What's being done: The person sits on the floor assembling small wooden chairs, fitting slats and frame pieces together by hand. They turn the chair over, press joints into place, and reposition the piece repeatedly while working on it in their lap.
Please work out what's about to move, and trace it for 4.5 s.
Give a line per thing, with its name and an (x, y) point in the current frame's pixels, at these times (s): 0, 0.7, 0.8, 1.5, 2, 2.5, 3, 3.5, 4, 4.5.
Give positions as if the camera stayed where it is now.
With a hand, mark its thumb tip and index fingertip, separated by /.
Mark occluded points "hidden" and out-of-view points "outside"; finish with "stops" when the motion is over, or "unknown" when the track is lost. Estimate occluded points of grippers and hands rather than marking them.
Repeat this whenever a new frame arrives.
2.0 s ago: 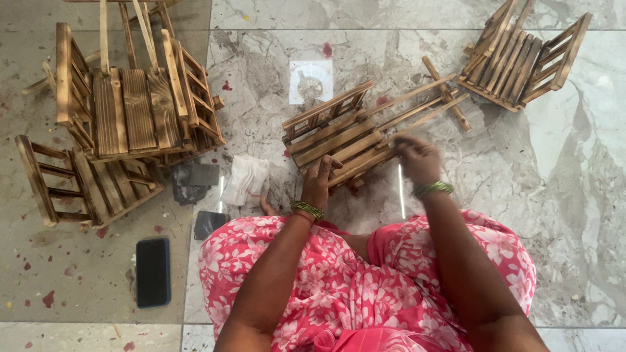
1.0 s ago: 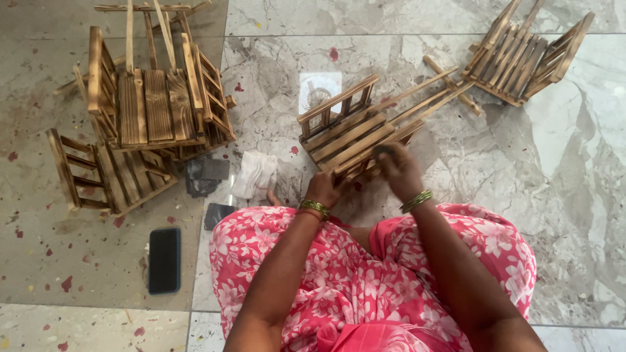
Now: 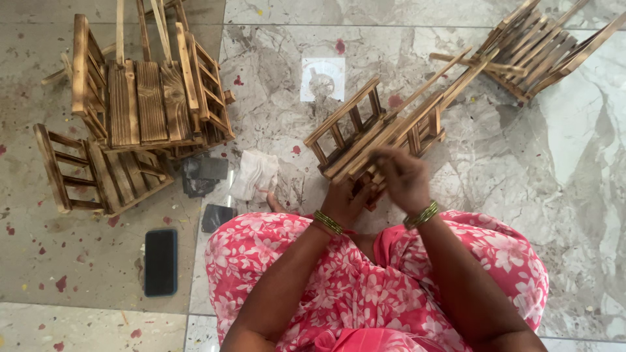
small wooden cart with slatted rails and long shafts: (372, 142) (375, 149) (375, 150) (367, 166) (380, 178) (387, 186) (399, 190) (407, 196) (408, 203) (401, 197)
small dark piece of sandpaper: (376, 156) (362, 158) (375, 143) (444, 113) (398, 137) (422, 139) (439, 144) (390, 165) (427, 164) (408, 163)
left hand: (372, 185)/(368, 186) (358, 181)/(370, 180) (360, 182)/(371, 180) (299, 158)/(323, 163) (337, 157)/(342, 158) (358, 186)/(354, 170) (340, 164)/(367, 181) (342, 166)/(374, 192) (349, 172)/(377, 197) (329, 158)/(360, 167)
right hand: (381, 161)/(374, 154) (371, 160)/(362, 156) (378, 143)/(369, 139) (449, 114)/(445, 107) (404, 136)/(403, 132) (421, 143)/(425, 130) (438, 146)/(443, 139) (388, 167)/(391, 165) (419, 162)/(425, 164) (411, 165)/(414, 160)

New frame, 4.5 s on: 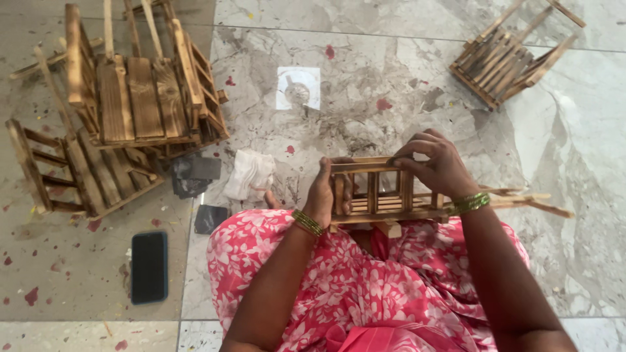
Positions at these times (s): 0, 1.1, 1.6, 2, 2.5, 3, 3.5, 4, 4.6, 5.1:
small wooden cart with slatted rails and long shafts: (389, 194) (394, 196) (393, 196) (391, 198) (395, 198) stops
small dark piece of sandpaper: (395, 161) (409, 167) (431, 165) (375, 169) (350, 171) (342, 171) (344, 173) (347, 174) (333, 173) (343, 170)
left hand: (321, 157)/(350, 166) (329, 160)/(355, 179) (328, 159)/(355, 180) (324, 160)/(354, 177) (330, 161)/(357, 183) (328, 162)/(359, 185) (325, 164)/(362, 189) (370, 193)/(367, 199) (368, 192)/(365, 196) (366, 188)/(364, 187)
right hand: (398, 163)/(401, 158) (411, 167)/(414, 166) (432, 165)/(434, 162) (382, 167)/(383, 168) (360, 168)/(363, 168) (351, 170)/(353, 167) (349, 168)/(353, 170) (353, 170)/(358, 170) (334, 175)/(340, 171) (349, 168)/(353, 167)

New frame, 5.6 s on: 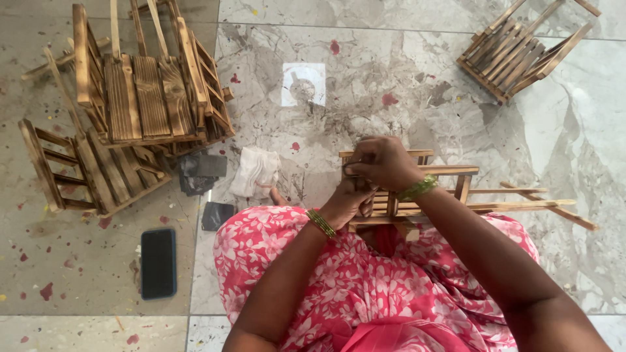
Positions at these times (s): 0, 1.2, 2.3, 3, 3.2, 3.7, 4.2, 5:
small dark piece of sandpaper: (347, 169) (359, 172) (376, 171) (382, 173) (351, 175) (351, 168) (397, 184) (395, 211)
left hand: (375, 185)/(375, 190) (382, 186)/(380, 192) (384, 186)/(382, 188) (384, 190)/(382, 199) (381, 189)/(377, 196) (376, 186)/(376, 183) (362, 168)/(374, 178) (371, 174)/(375, 182)
right hand: (352, 168)/(356, 165) (369, 168)/(373, 167) (382, 167)/(385, 166) (386, 170)/(390, 168) (354, 174)/(357, 170) (354, 165)/(359, 163) (403, 184)/(407, 180) (397, 207)/(398, 208)

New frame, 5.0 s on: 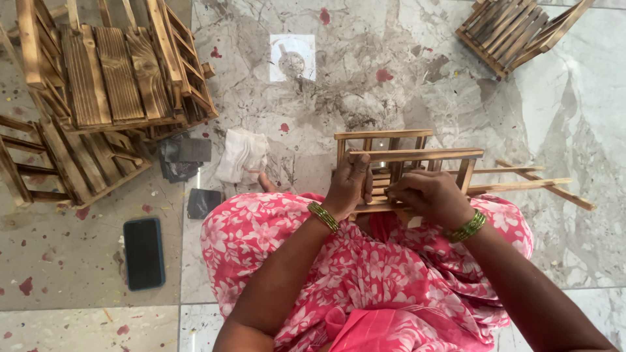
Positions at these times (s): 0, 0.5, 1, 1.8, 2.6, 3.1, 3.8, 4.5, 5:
small wooden cart with slatted rails and long shafts: (409, 178) (406, 178) (405, 176) (387, 154) (388, 154) (393, 161) (397, 161) stops
small dark piece of sandpaper: (388, 194) (388, 186) (401, 161) (374, 135) (368, 133) hidden hidden hidden hidden
left hand: (364, 156)/(368, 164) (363, 156)/(367, 166) (360, 154)/(367, 162) (343, 128)/(338, 120) (346, 130)/(341, 127) (350, 134)/(346, 129) (356, 135)/(352, 130) stops
right hand: (391, 190)/(392, 191) (393, 185)/(395, 183) (409, 163)/(409, 162) (374, 139)/(375, 136) (371, 135)/(371, 132) (372, 145)/(375, 152) (378, 138)/(385, 145) (377, 136)/(383, 141) (380, 141)/(389, 153)

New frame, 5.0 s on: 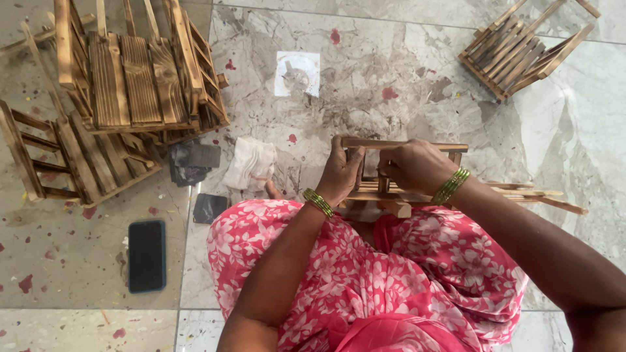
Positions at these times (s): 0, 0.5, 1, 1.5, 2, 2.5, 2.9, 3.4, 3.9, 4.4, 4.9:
small wooden cart with slatted rails and long shafts: (401, 178) (402, 178) (398, 177) (383, 158) (368, 139) (366, 138) (365, 138) (364, 147) (355, 147) stops
small dark piece of sandpaper: hidden hidden (379, 152) (400, 133) (365, 130) (373, 131) (350, 129) hidden hidden hidden hidden
left hand: (362, 150)/(358, 142) (362, 149)/(358, 142) (359, 149)/(356, 142) (345, 136)/(335, 120) (357, 139)/(346, 114) (369, 151)/(365, 125) (351, 126)/(351, 124) (346, 129)/(347, 128) (337, 151)/(331, 151) (331, 139)/(325, 140) (329, 134)/(324, 134)
right hand: (383, 155)/(392, 168) (382, 164)/(387, 169) (383, 152)/(385, 155) (407, 137)/(408, 127) (375, 138)/(383, 130) (380, 135)/(381, 129) (363, 147)/(368, 123) (360, 177)/(361, 160) (358, 183)/(357, 162) (351, 183)/(358, 162) (352, 179)/(360, 149)

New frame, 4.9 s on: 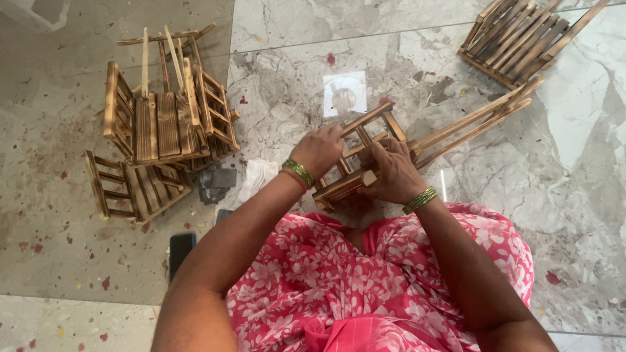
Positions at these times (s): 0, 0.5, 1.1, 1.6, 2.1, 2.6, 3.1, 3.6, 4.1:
left hand: (338, 146)/(334, 147) (338, 140)/(333, 143) (348, 167)/(342, 169) (349, 171)/(346, 171) (341, 151)/(340, 157) (323, 162)/(329, 159) (336, 172)/(348, 163) (342, 178)/(353, 173) (340, 173)/(349, 169)

